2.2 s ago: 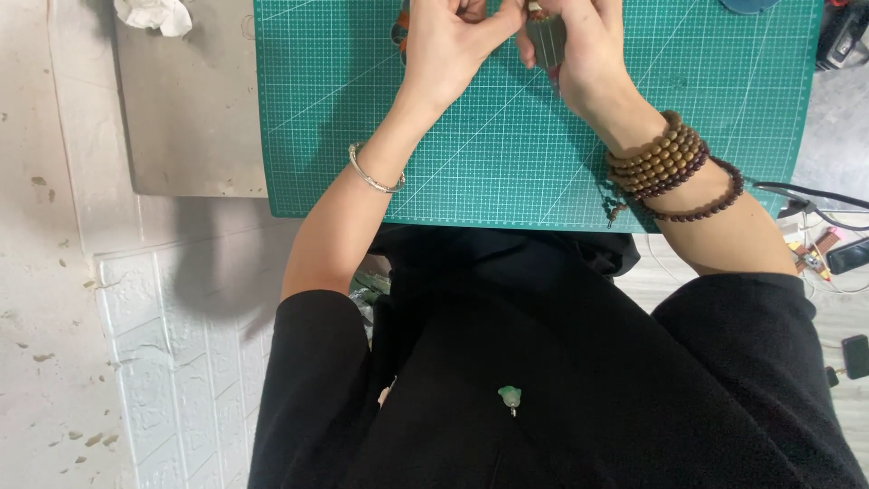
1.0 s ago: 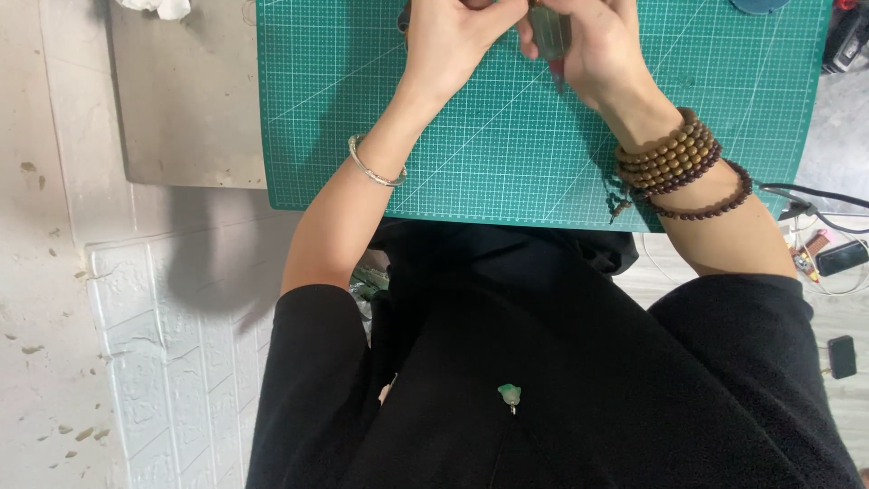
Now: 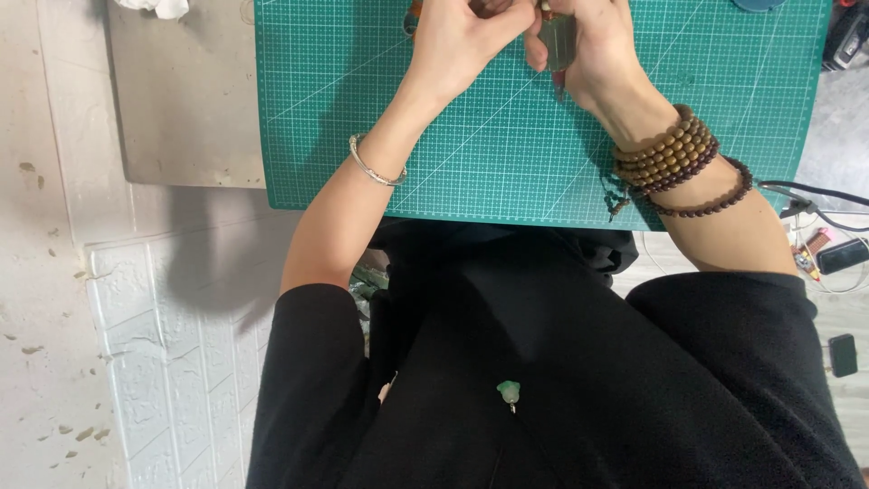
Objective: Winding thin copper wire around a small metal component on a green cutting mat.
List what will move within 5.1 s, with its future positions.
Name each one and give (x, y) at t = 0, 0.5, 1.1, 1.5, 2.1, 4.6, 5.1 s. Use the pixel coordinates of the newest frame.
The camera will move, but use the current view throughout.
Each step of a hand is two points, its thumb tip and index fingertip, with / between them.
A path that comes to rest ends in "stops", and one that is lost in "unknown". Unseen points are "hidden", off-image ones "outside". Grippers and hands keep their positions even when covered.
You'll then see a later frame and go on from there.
copper-wound metal motor rotor: (557, 35) (553, 40) (545, 30) (548, 30) (551, 34) outside outside
flower-shaped six-ring copper coil: (411, 19) (411, 19) (411, 19) (411, 19) (411, 19) outside outside
left hand: (526, 6)/(513, 33) outside/(489, 22) outside/(518, 24) outside/(516, 28) (531, 4)/(516, 26) (426, 16)/outside outside
right hand: (545, 1)/(542, 27) (529, 2)/(533, 22) outside/(530, 9) outside/(531, 15) outside/(532, 12) outside unknown

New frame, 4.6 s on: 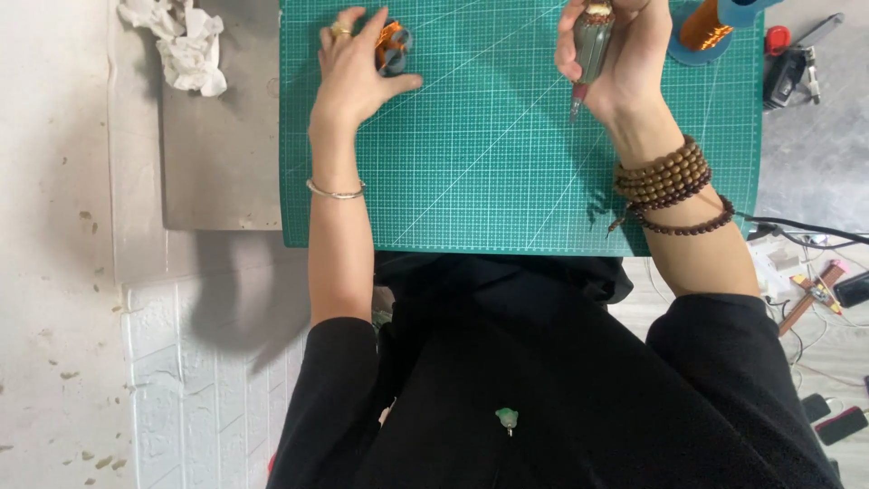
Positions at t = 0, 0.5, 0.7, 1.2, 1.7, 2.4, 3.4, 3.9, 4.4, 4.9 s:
copper-wound metal motor rotor: (592, 43) (626, 31) (639, 26) (534, 76) (538, 75) (520, 71) (525, 82) stops
flower-shaped six-ring copper coil: (387, 48) (328, 32) (343, 59) stops
left hand: (420, 82)/(382, 11) outside/(316, 0) (321, 22)/(316, 23) (511, 58)/(512, 17) (502, 51)/(506, 53) (489, 40)/(496, 41) (497, 46)/(504, 42) (493, 45)/(495, 48) (492, 50)/(476, 70) (496, 54)/(491, 64)

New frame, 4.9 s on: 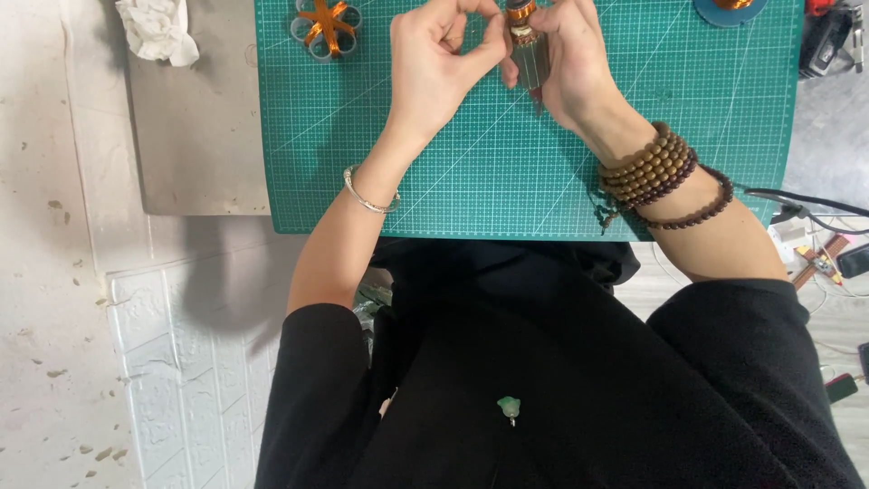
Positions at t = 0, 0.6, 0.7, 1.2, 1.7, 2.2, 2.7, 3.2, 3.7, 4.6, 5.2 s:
copper-wound metal motor rotor: (528, 52) (525, 54) (525, 54) (526, 52) (525, 55) (510, 46) (525, 47) (520, 41) (526, 48) (519, 50) (527, 48)
left hand: (500, 20)/(494, 32) (495, 17)/(463, 49) (496, 14)/(441, 52) (493, 11)/(436, 47) (494, 8)/(436, 50) (483, 1)/(433, 35) (496, 16)/(493, 24) (492, 9)/(489, 19) (502, 16)/(497, 31) (495, 12)/(487, 29) (505, 20)/(500, 33)
right hand: (527, 20)/(509, 23) (523, 32)/(499, 13) (519, 35)/(500, 10) (521, 25)/(507, 16) (510, 28)/(504, 23) (511, 14)/(489, 25) (528, 14)/(517, 9) (505, 26)/(486, 27) (521, 15)/(507, 45) (512, 15)/(506, 18) (525, 19)/(533, 27)

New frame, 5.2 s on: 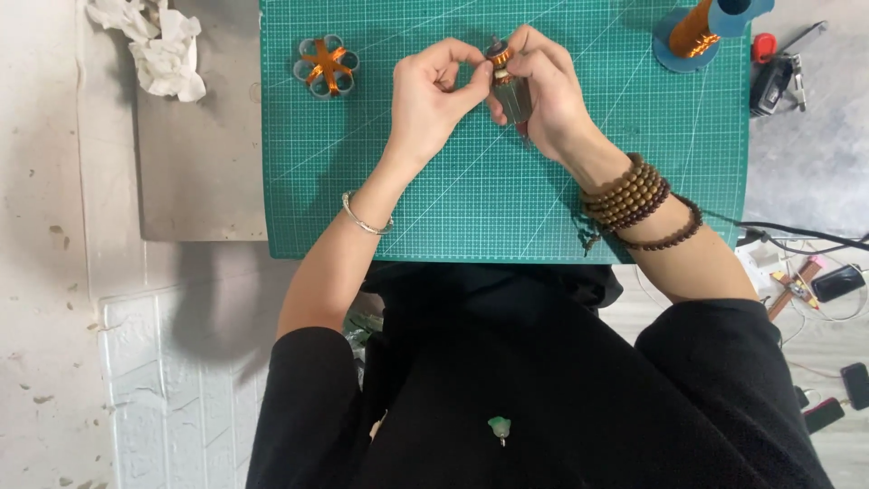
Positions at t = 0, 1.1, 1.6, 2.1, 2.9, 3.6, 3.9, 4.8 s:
left hand: (489, 66)/(484, 77) (489, 65)/(482, 78) (492, 67)/(483, 79) (486, 65)/(481, 75) (476, 57)/(469, 68) (486, 61)/(478, 76) (481, 59)/(476, 72) (480, 59)/(478, 69)
right hand: (506, 65)/(514, 72) (497, 76)/(507, 55) (499, 76)/(512, 60) (493, 78)/(511, 63) (490, 59)/(470, 54) (485, 73)/(505, 57) (490, 63)/(505, 64) (482, 77)/(485, 43)

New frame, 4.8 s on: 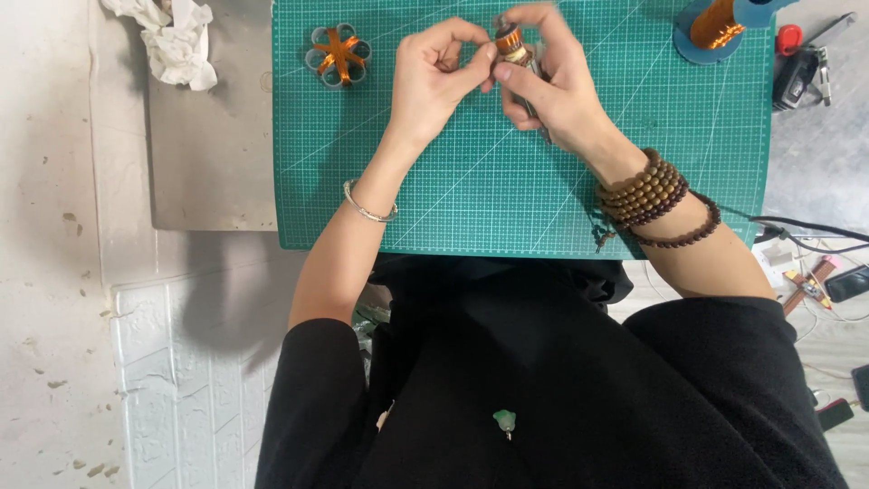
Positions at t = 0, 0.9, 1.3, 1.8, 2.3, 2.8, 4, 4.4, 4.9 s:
right hand: (497, 65)/(501, 30) (504, 50)/(488, 57) (508, 45)/(489, 59) (507, 44)/(493, 62) (486, 75)/(512, 41) (501, 49)/(498, 50) (508, 42)/(488, 71) (494, 67)/(486, 71) (486, 75)/(506, 53)

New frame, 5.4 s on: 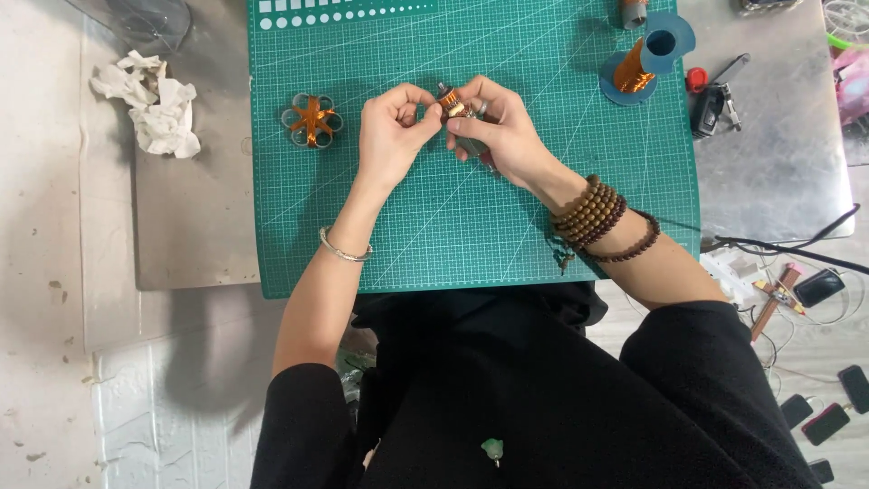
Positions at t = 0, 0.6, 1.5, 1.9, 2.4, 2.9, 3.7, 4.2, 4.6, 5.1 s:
right hand: (445, 120)/(453, 112) (450, 112)/(445, 111) (449, 124)/(437, 105) (448, 121)/(438, 116) (450, 122)/(440, 118) (448, 124)/(439, 121) (447, 121)/(441, 125) (454, 111)/(440, 124) (456, 111)/(449, 135) (457, 114)/(459, 100)

